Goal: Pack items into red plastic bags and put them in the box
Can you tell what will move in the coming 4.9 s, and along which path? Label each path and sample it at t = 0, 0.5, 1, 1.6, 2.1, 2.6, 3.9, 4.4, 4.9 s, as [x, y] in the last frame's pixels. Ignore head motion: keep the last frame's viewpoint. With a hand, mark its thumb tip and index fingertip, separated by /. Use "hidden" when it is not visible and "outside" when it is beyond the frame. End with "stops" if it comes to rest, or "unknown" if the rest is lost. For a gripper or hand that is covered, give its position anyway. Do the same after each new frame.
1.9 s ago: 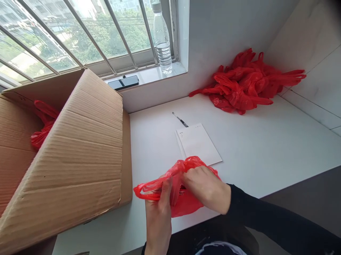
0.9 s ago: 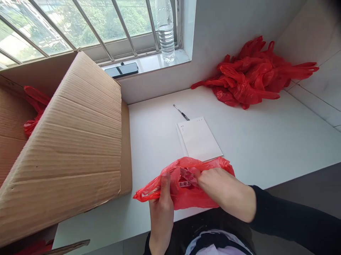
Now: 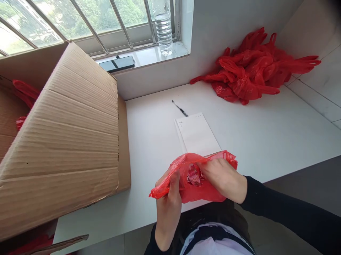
red plastic bag with packets inside: [191, 177] [187, 176] [191, 179] [189, 177] [187, 178] [190, 176] [199, 180] [197, 175] [197, 183]
left hand: [177, 168]/[183, 182] [173, 170]/[177, 175] [179, 169]/[180, 187] [176, 170]/[176, 184] [171, 171]/[170, 174] [175, 169]/[174, 158] [176, 169]/[187, 175] unknown
right hand: [214, 172]/[207, 177] [200, 165]/[203, 172] [214, 173]/[211, 182] [202, 166]/[205, 176] [198, 173]/[194, 177] [207, 174]/[197, 176] [222, 190]/[220, 186] [207, 191]/[201, 190] [201, 166]/[198, 171]

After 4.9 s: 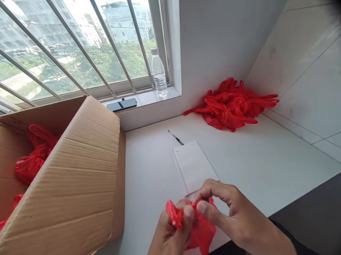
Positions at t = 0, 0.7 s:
red plastic bag with packets inside: [197, 225] [190, 221]
right hand: [199, 206]/[198, 211] [191, 198]/[179, 198]

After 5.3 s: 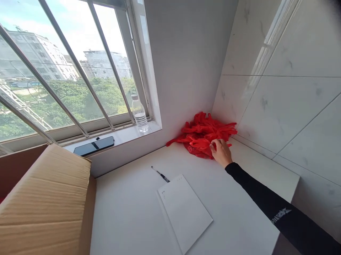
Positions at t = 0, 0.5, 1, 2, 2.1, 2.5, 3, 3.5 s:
red plastic bag: [214, 144] outside outside outside outside outside outside outside
right hand: [210, 145]/[211, 145] [210, 248]/[206, 253] outside outside outside outside outside outside

